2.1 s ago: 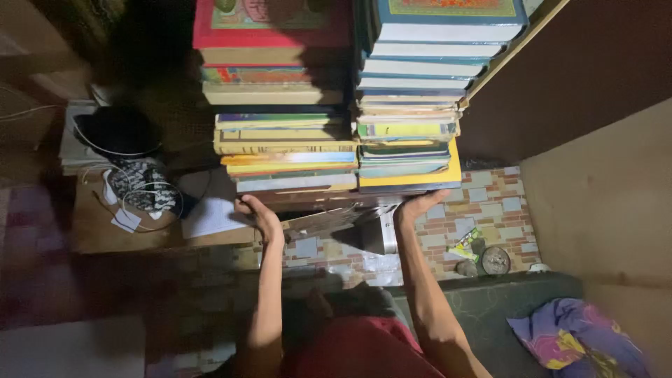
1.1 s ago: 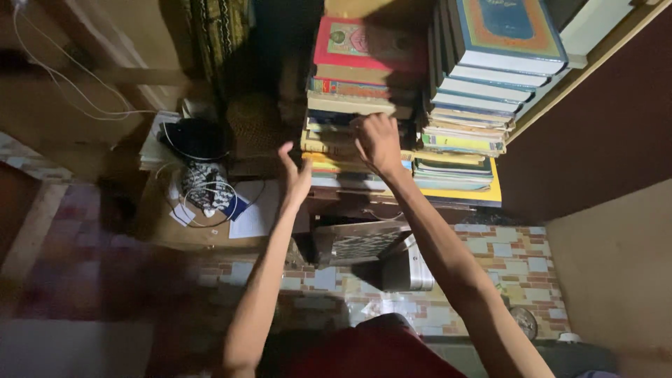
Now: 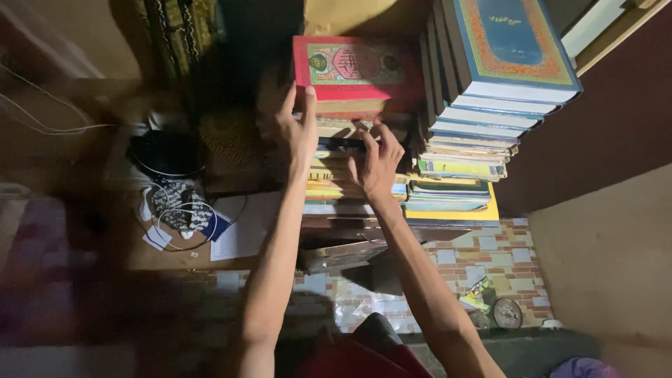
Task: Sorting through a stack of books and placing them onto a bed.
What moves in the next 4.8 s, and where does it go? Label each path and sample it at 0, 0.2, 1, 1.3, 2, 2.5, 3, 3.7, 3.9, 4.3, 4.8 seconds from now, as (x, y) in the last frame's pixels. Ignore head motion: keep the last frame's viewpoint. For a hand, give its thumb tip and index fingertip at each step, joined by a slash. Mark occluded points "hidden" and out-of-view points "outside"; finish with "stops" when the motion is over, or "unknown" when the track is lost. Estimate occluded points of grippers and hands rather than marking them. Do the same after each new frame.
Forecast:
red hardcover book: (357, 69) (343, 81) (326, 93) (228, 146) (250, 218) (255, 214) (236, 215) stops
blue book with ornate cover: (364, 128) (364, 128) (364, 128) (364, 128) (364, 128) (364, 128) (364, 128) (355, 84) (361, 85) (351, 93) (341, 113)
left hand: (309, 90)/(301, 81) (308, 111)/(298, 98) (303, 128)/(295, 117) (207, 189)/(196, 175) (223, 240)/(226, 236) (226, 227)/(214, 226) (233, 186)/(223, 184) (323, 100)/(311, 87) (336, 116)/(315, 91) (320, 132)/(319, 108) (341, 157)/(339, 139)
right hand: (352, 156)/(363, 131) (350, 153)/(363, 131) (340, 158)/(347, 131) (343, 163)/(350, 140) (335, 175)/(345, 151) (334, 175)/(343, 156) (324, 178)/(335, 156) (334, 164)/(351, 137) (335, 165)/(349, 139) (339, 165)/(351, 138) (344, 169)/(356, 141)

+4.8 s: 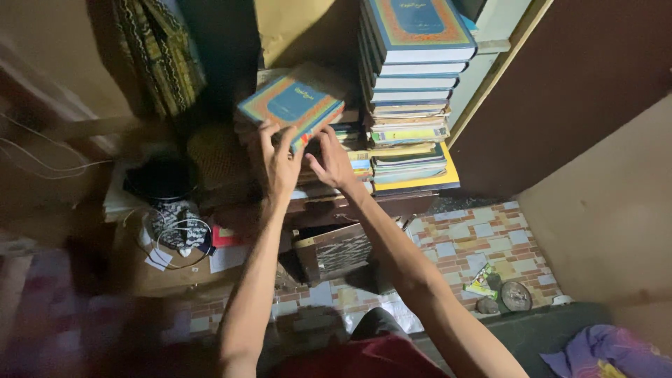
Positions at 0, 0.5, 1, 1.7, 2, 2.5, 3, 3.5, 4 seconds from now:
blue book with ornate cover: (291, 105) (304, 100) (303, 131) outside (426, 0) (435, 1) outside stops
left hand: (300, 144)/(293, 127) (324, 152)/(320, 129) (279, 151)/(268, 148) (403, 13)/outside (408, 9)/outside (388, 6)/(387, 13) (401, 35)/(391, 23) (396, 56)/(390, 63) (388, 63)/(381, 78)
right hand: (307, 156)/(312, 130) (331, 127)/(322, 126) (346, 153)/(341, 127) (476, 16)/outside (468, 14)/(465, 3) (526, 9)/outside (504, 8)/(480, 3) (440, 16)/(442, 8) outside

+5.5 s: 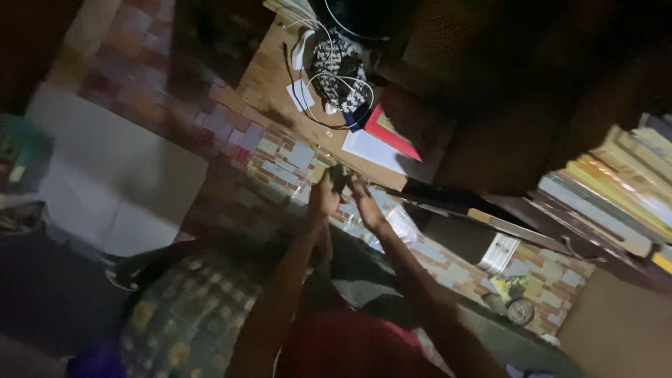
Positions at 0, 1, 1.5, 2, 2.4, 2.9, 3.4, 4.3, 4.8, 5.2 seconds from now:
small green object: (338, 176) (305, 78) (295, 88) stops
left hand: (345, 183)/(335, 164) (328, 82)/(307, 61) (363, 182)/(352, 161) (588, 186)/(593, 161) outside outside outside outside outside outside
right hand: (359, 177)/(343, 170) (345, 185)/(364, 150) (362, 198)/(367, 176) (647, 238)/(644, 232) outside outside outside outside outside outside

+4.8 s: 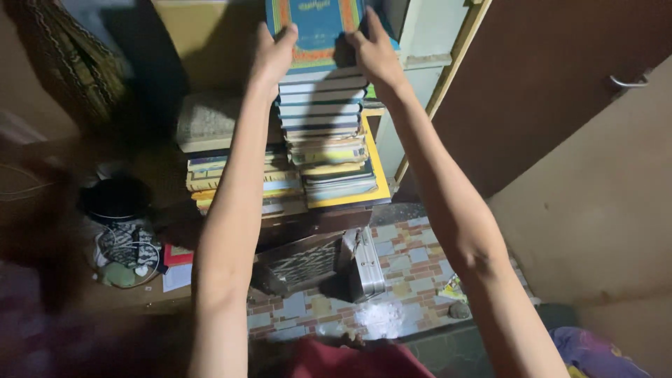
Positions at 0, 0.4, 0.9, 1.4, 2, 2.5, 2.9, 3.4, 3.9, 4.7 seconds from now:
blue book with ornate cover: (317, 19) (318, 23) (319, 22) (320, 29) (319, 44) (321, 145) (380, 246) (448, 377) (459, 369) (369, 88)
blue book with ornate cover: (320, 84) (320, 84) (319, 80) (323, 87) (329, 102) hidden hidden hidden hidden (445, 205)
stack of blue books: (320, 108) (320, 108) (323, 105) (323, 116) (324, 126) (330, 221) (383, 259) outside outside (398, 187)
left hand: (295, 20)/(285, 19) (289, 25)/(288, 28) (262, 57)/(286, 68) (267, 72)/(298, 78) (269, 89)/(288, 94) (260, 163)/(293, 146) (327, 265)/(322, 226) (399, 351)/(425, 343) (397, 346)/(427, 349) (310, 100)/(335, 85)
right hand: (351, 30)/(360, 1) (359, 33)/(349, 25) (378, 40)/(356, 44) (381, 55)/(357, 60) (380, 58)/(355, 58) (389, 143)/(371, 117) (453, 260)/(425, 226) outside/(496, 355) outside/(506, 350) (433, 68)/(397, 83)

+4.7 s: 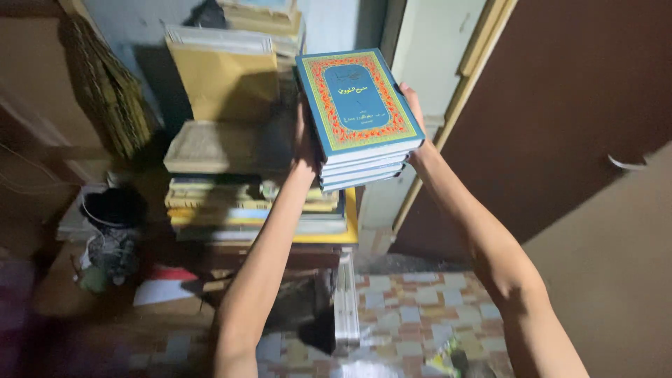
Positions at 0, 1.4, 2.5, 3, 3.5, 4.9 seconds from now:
blue book with ornate cover: (357, 100) (319, 78) (307, 88) (298, 93) (304, 89) (361, 63)
blue book with ornate cover: (368, 162) (319, 140) (304, 148) (303, 95) stops
stack of blue books: (362, 174) (322, 159) (308, 165) stops
left hand: (301, 100)/(326, 93) (279, 81)/(299, 80) (257, 101)/(275, 108) (273, 116)/(264, 100) (274, 100)/(261, 81) (280, 120)/(288, 110)
right hand: (406, 83)/(379, 95) (370, 82)/(356, 81) (356, 85)/(346, 82) (351, 105)/(358, 78) (355, 121)/(347, 95) (359, 72)/(361, 54)

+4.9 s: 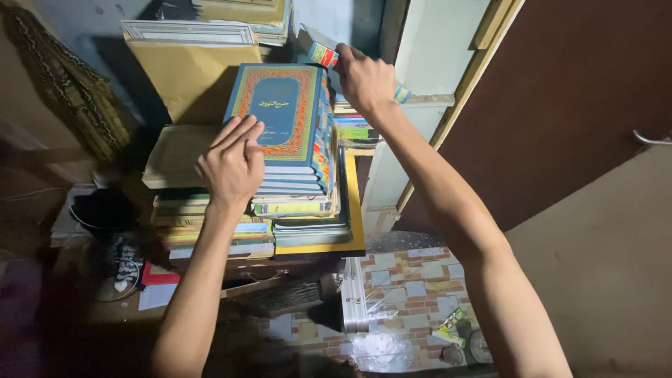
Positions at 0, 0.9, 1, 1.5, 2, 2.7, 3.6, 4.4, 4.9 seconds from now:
blue book with ornate cover: (341, 63) (354, 70) (352, 68) (343, 62) (385, 85) stops
blue book with ornate cover: (273, 112) (273, 112) (273, 112) (273, 112) (273, 112) (285, 125) (333, 57) (344, 52) (343, 55)
left hand: (248, 138)/(258, 125) (226, 141)/(242, 125) (225, 141)/(242, 124) (237, 139)/(253, 126) (241, 133)/(254, 120) (267, 133)/(270, 131) (280, 139)/(269, 113) stops
right hand: (343, 69)/(343, 47) (338, 92)/(325, 66) (338, 98)/(325, 70) (320, 102)/(315, 67) (341, 83)/(335, 43) (335, 150)/(312, 117) (326, 71)/(319, 54) (341, 77)/(328, 56) (342, 81)/(327, 61)

